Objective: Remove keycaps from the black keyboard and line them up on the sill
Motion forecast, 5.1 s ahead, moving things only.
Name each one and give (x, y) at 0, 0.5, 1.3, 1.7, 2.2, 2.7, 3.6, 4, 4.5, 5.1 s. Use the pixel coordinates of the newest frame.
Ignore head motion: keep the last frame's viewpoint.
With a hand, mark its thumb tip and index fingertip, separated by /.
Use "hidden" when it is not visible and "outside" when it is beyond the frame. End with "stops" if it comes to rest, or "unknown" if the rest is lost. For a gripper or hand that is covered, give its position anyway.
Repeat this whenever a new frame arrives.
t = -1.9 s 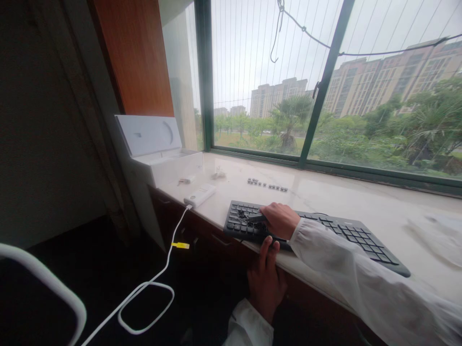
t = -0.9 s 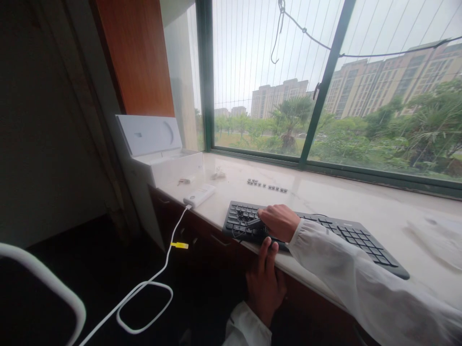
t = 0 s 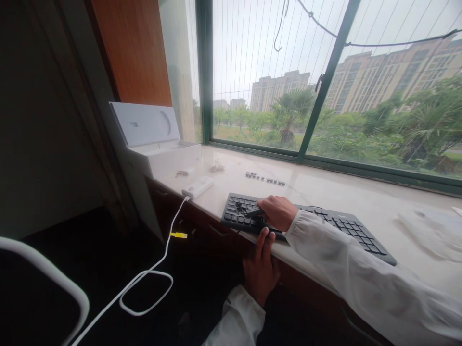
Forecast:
dark gray handheld prying tool: (254, 211) (256, 210) (257, 207) (254, 211) (254, 205) (255, 200) stops
right hand: (261, 213)/(262, 212) (259, 212)/(263, 213) (255, 211)/(263, 211) (261, 213)/(263, 214) (256, 213)/(256, 205) (256, 214)/(260, 211) (254, 213)/(258, 212) (251, 215)/(256, 212) (255, 211)/(261, 212) (255, 214)/(258, 212)

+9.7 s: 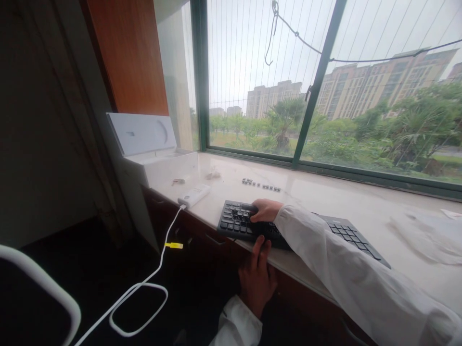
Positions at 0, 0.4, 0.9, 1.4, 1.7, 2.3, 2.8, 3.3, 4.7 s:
dark gray handheld prying tool: (250, 209) (252, 208) (247, 210) (257, 202) (253, 214) (253, 212) (271, 197) (263, 204) (255, 204)
right hand: (252, 221)/(254, 220) (251, 222)/(256, 221) (248, 223)/(252, 220) (254, 215)/(256, 211) (255, 223)/(257, 219) (252, 222)/(256, 219) (260, 191)/(263, 205) (250, 217)/(253, 215) (250, 218)/(257, 217)

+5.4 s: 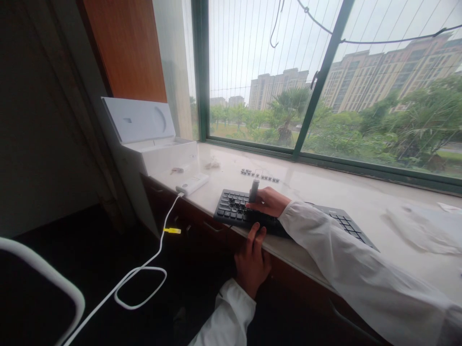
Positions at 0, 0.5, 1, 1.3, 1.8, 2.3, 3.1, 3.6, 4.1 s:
dark gray handheld prying tool: (254, 192) (253, 191) (254, 191) (254, 191) (253, 192) (251, 193) (251, 193) (280, 170) (363, 208)
left hand: (258, 250)/(263, 229) (258, 250)/(263, 229) (258, 250)/(263, 229) (258, 250)/(263, 229) (258, 250)/(263, 229) (258, 250)/(263, 229) (259, 250)/(264, 229) (257, 251)/(264, 229) (252, 235)/(261, 220)
right hand: (247, 206)/(255, 206) (246, 205)/(254, 205) (246, 204)/(255, 206) (246, 205)/(255, 206) (246, 205)/(254, 207) (245, 207)/(252, 206) (246, 208)/(253, 206) (260, 181)/(260, 178) (340, 204)/(338, 202)

